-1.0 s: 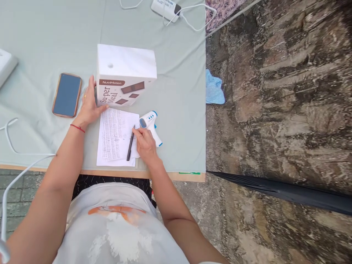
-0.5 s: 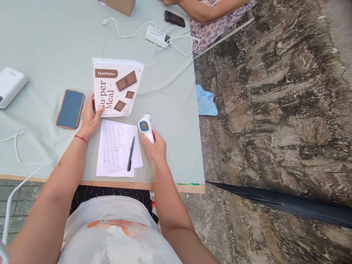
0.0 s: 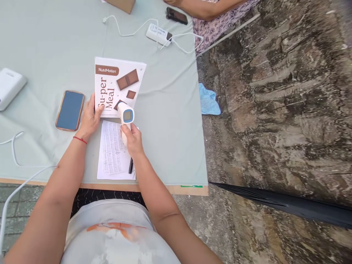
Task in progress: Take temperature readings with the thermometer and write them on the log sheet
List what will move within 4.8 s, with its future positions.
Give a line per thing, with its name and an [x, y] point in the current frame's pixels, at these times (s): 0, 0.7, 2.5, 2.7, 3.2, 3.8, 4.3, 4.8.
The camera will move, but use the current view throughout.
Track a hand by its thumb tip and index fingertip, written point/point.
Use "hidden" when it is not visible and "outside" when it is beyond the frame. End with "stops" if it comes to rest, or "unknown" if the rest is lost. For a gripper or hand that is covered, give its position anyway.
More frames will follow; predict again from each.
white Super Meal box: [118, 87] [118, 86] [128, 89] stops
white and blue infrared thermometer: [126, 120] [125, 119] [152, 139] stops
black pen: [131, 163] [131, 163] hidden [151, 159] [143, 159] stops
left hand: [103, 108]/[102, 93] [105, 110]/[102, 91] [114, 134]/[100, 102] [114, 135]/[101, 102] stops

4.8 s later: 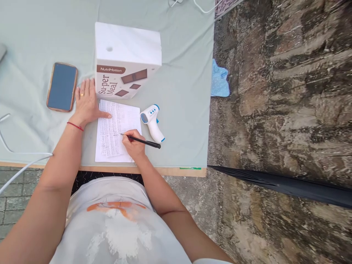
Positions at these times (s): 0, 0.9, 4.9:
white and blue infrared thermometer: [152, 121] [152, 121] [143, 99]
black pen: [141, 140] [141, 141] [130, 135]
right hand: [124, 136]/[124, 137] [125, 136]/[125, 137] [135, 107]/[132, 106]

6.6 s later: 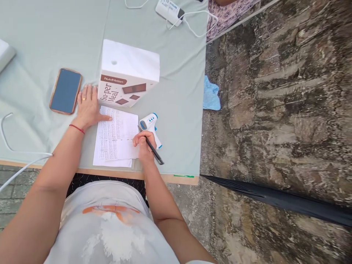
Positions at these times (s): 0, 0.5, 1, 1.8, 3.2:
black pen: [151, 146] [143, 143] [140, 146] stops
right hand: [139, 138]/[135, 136] [124, 140]/[123, 139] [122, 142]/[121, 143] stops

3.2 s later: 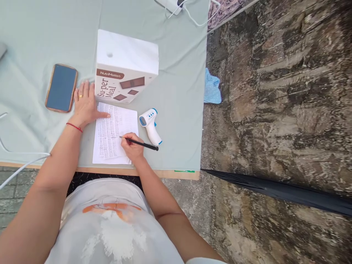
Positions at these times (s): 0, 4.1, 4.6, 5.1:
white Super Meal box: [125, 67] [115, 59] [122, 63] [127, 66]
white and blue infrared thermometer: [150, 125] [159, 109] [141, 124] [143, 126]
black pen: [140, 143] [131, 142] stops
left hand: [112, 118]/[95, 83] [100, 88]/[94, 67] unknown
right hand: [123, 139]/[121, 140] [144, 121]/[138, 118] [135, 131]/[142, 124] [128, 138]/[129, 132]

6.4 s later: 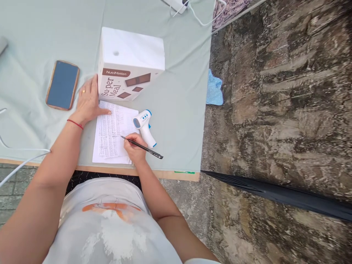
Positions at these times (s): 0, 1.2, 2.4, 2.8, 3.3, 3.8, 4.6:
white Super Meal box: [130, 64] [130, 64] [130, 64] [130, 64] [130, 64] [131, 58] [120, 64]
white and blue infrared thermometer: [144, 126] [144, 126] [144, 126] [144, 126] [144, 126] [143, 124] [139, 74]
black pen: [143, 147] [140, 145] [141, 145] [141, 145] [140, 152] [127, 144] [127, 144]
right hand: [125, 140]/[124, 140] [123, 140]/[122, 141] [125, 139]/[123, 141] [125, 139]/[125, 141] [132, 139]/[127, 135] [137, 134]/[143, 124] [135, 79]/[129, 90]

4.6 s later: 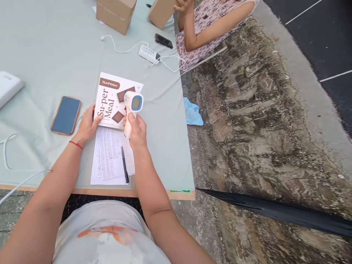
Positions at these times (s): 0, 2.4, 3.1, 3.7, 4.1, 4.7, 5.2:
white Super Meal box: [117, 100] [124, 100] stops
white and blue infrared thermometer: [132, 109] [139, 148] stops
black pen: [125, 165] [138, 174] [141, 168] [138, 168] stops
left hand: [103, 115]/[101, 106] [109, 140]/[99, 107] [111, 141]/[101, 107] unknown
right hand: [129, 112]/[124, 118] [127, 165]/[125, 160] [122, 161]/[122, 161] stops

